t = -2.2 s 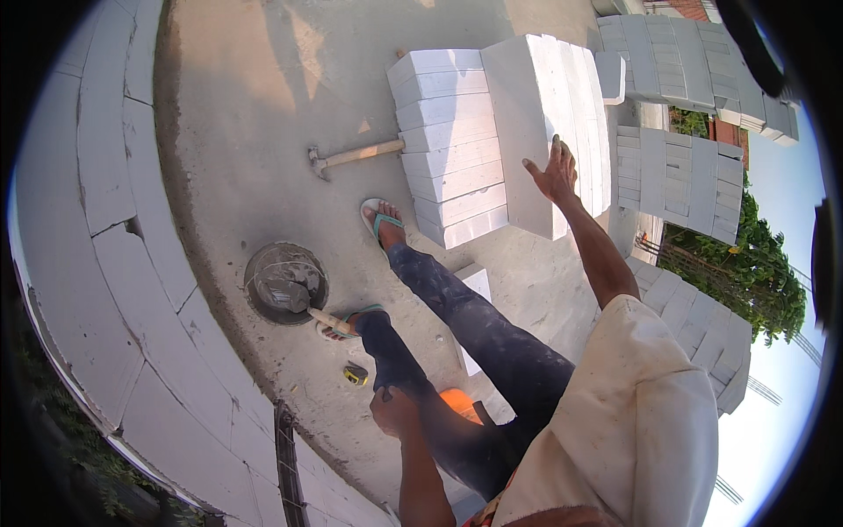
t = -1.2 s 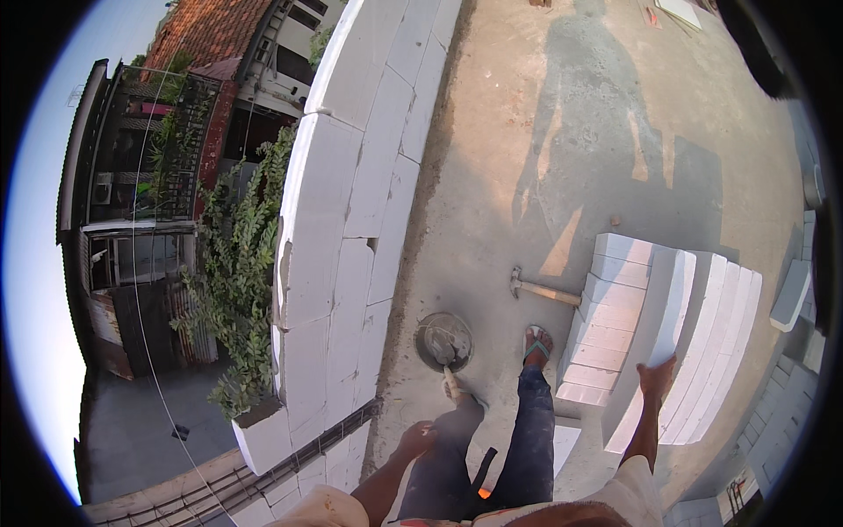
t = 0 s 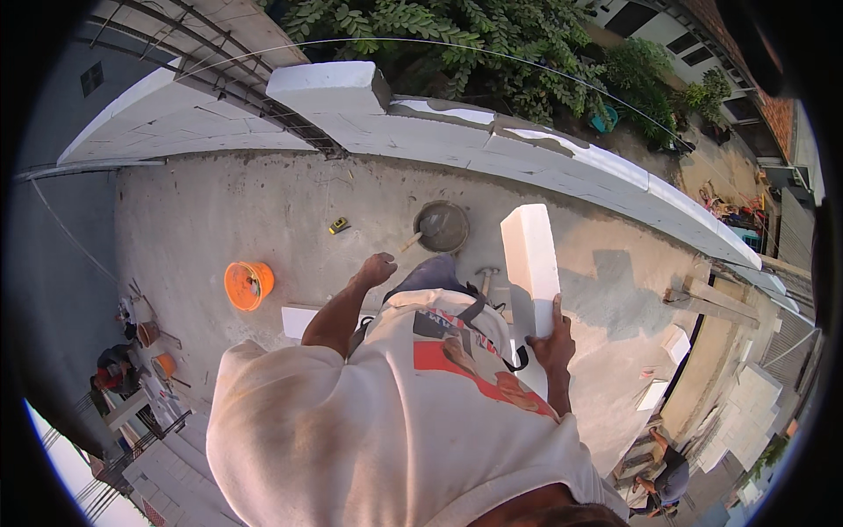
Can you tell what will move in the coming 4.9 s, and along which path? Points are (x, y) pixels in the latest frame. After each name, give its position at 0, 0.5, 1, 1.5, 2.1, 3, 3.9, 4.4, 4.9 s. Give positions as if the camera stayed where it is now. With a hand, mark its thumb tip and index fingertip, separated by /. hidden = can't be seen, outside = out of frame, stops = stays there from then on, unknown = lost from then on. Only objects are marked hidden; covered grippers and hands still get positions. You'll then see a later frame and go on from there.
white concrete block: (531, 274) (530, 171) (500, 115) (483, 108) (474, 108) (486, 103) (472, 105) (465, 108) (493, 105)
left hand: (394, 266)/(391, 259) (430, 222)/(428, 217) (474, 120)/(478, 132) (464, 112)/(471, 121) (454, 111)/(466, 115) (450, 108)/(456, 118) unknown
right hand: (529, 342)/(561, 298) (563, 213)/(557, 143) (542, 134)/(509, 79) (529, 120)/(491, 74) (520, 116)/(483, 71) (516, 116)/(481, 73) (520, 121)/(483, 77) (499, 118)/(476, 70) (519, 126)/(517, 85)

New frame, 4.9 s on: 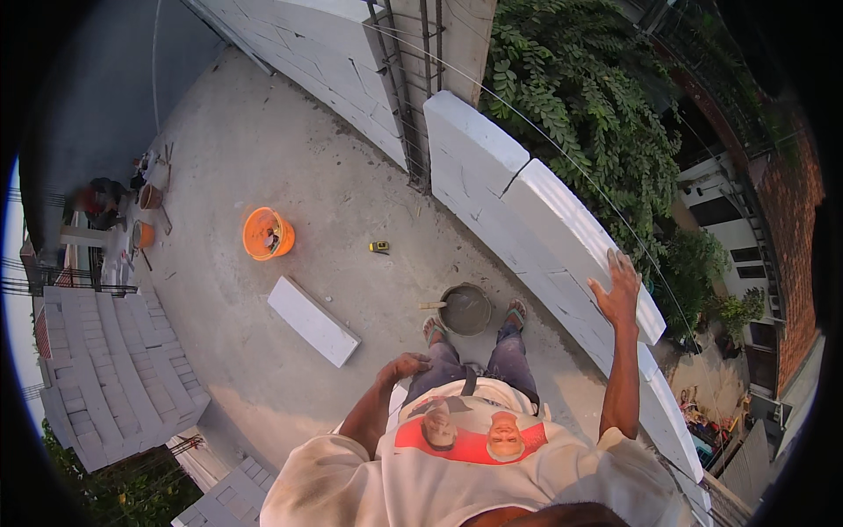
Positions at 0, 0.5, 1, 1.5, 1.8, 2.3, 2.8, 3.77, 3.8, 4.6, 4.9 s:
white concrete block: (580, 244) (580, 244) (580, 244) (580, 244) (580, 244) (580, 244) (580, 244) (573, 262) stops
claw hammer with wooden handle: (449, 387) (449, 387) (449, 387) (449, 387) (449, 387) (453, 378) (491, 410) (629, 378) (628, 377) (625, 377) (647, 377)
left hand: (431, 366)/(431, 360) (431, 359)/(423, 359) (427, 346)/(422, 328) (378, 342)/(396, 319) (389, 332)/(405, 307) (400, 328)/(416, 308) (525, 311)/(545, 302) (587, 277)/(619, 263) (587, 277)/(619, 263) (586, 282)/(619, 266) (570, 237)/(581, 220)
right hand: (591, 284)/(612, 251) (505, 401)/(512, 406) (518, 388)/(510, 387) (434, 391)/(423, 395) (437, 377)/(439, 382) (447, 376)/(452, 383) (487, 409)/(495, 411) (624, 371)/(625, 369) (624, 371)/(625, 369) (624, 375)/(624, 369) (642, 379)/(645, 374)

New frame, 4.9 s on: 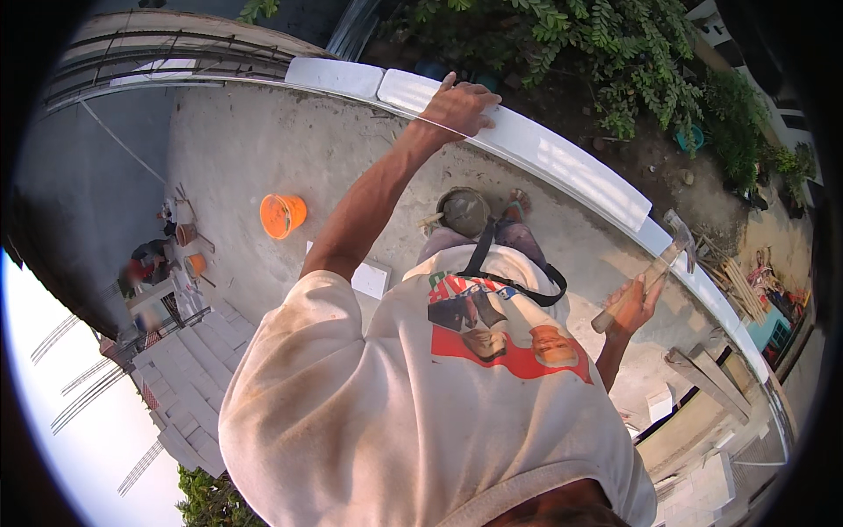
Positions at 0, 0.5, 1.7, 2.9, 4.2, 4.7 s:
claw hammer with wooden handle: (649, 273) (570, 160) (489, 137) (667, 246) (580, 128) (561, 120)
left hand: (487, 123)/(496, 98) (406, 90)/(408, 68) (405, 90)/(409, 69) (496, 151)/(523, 115) (491, 141)/(525, 117) (494, 140)/(527, 118)
right hand: (641, 277)/(650, 269) (570, 203)/(578, 175) (510, 170)/(494, 142) (657, 252)/(678, 238) (579, 130)/(574, 113) (560, 124)/(554, 107)

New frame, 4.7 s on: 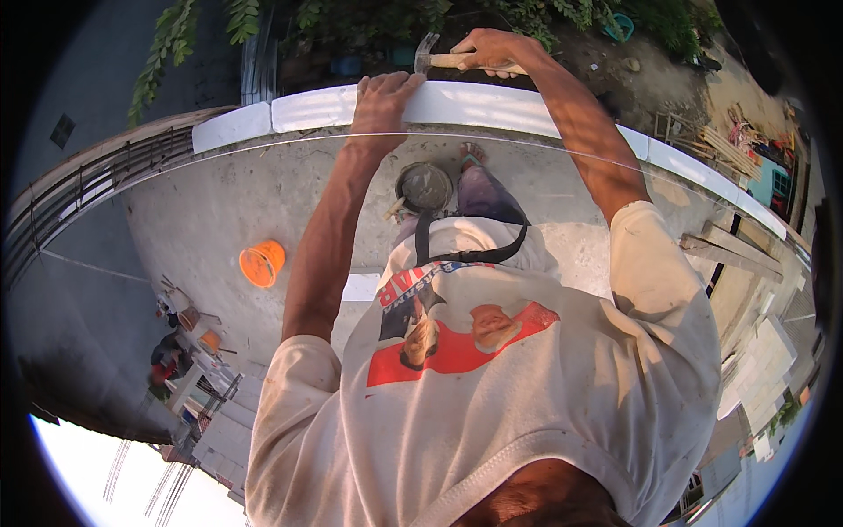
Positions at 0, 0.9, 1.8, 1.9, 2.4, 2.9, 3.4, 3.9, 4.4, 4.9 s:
claw hammer with wooden handle: (464, 61) (485, 64) (619, 189) (609, 188) (602, 191) (596, 200) (546, 241) (528, 229) (493, 244) (489, 216)
left hand: (400, 113)/(421, 77) (399, 117)/(419, 77) (423, 130)/(423, 77) (423, 131)/(421, 77) (429, 129)/(422, 75) (427, 130)/(420, 75) (419, 133)/(417, 76) (405, 220)/(400, 183) (401, 308)/(396, 287) (410, 291)/(401, 280)
right hand: (463, 65)/(452, 52) (487, 68)/(479, 53) (611, 189)/(617, 181) (597, 188)/(605, 180) (589, 190)/(598, 176) (582, 199)/(587, 202) (533, 240)/(534, 245) (516, 245)/(516, 246) (477, 252)/(480, 253) (457, 232)/(466, 224)

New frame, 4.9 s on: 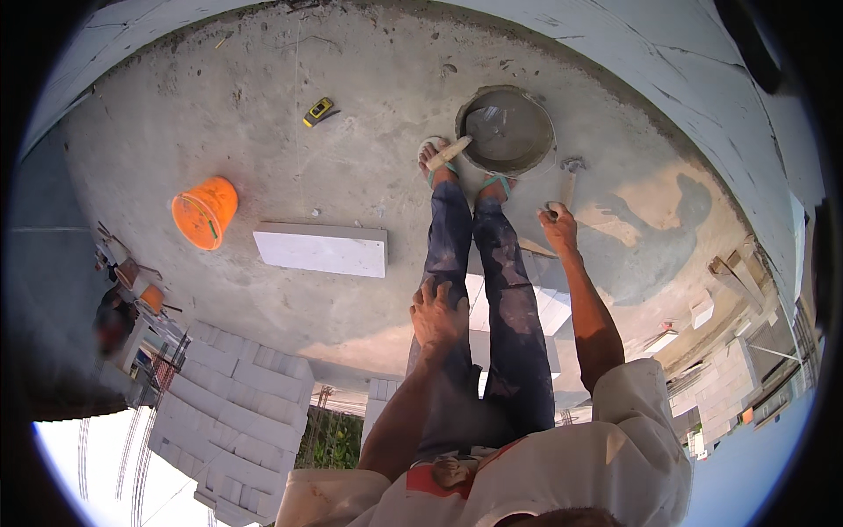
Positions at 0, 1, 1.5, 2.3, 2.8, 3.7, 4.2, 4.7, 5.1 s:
mortar trowel with wooden handle: (469, 138) (509, 147) (524, 169) hidden hidden (491, 176) (482, 148) (679, 203) hidden
left hand: (462, 303)/(448, 281) (458, 295)/(444, 282) (461, 290)/(447, 277) (318, 264)/(314, 244) (263, 264)/(265, 249) (364, 297)/(326, 266) (366, 295)/(334, 268) (376, 273)/(341, 247) (379, 265)/(344, 242)
right hand: (536, 212)/(547, 201) (505, 166)/(515, 160) (508, 188)/(520, 183) unknown

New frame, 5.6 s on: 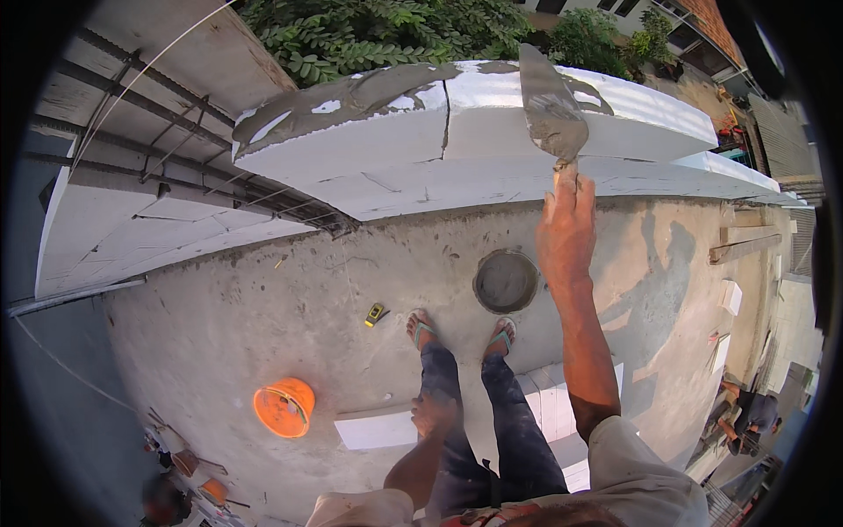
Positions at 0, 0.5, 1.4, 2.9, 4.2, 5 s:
mortar trowel with wooden handle: (560, 134) (504, 305) (552, 269) (512, 316) (487, 301) (487, 301)
white concrete block: (614, 413) (614, 413) (614, 413) (614, 413) (627, 432) (654, 430)
left hand: (452, 402)/(424, 396) (447, 408)/(421, 399) (453, 407)/(424, 396) (443, 404)/(419, 393) (445, 365)/(433, 341) (455, 364)/(445, 343)
right hand: (553, 199)/(565, 170) (498, 330)/(503, 333) (550, 318)/(551, 304) (500, 335)/(507, 328) (587, 452)/(584, 476) (560, 449)/(579, 454)

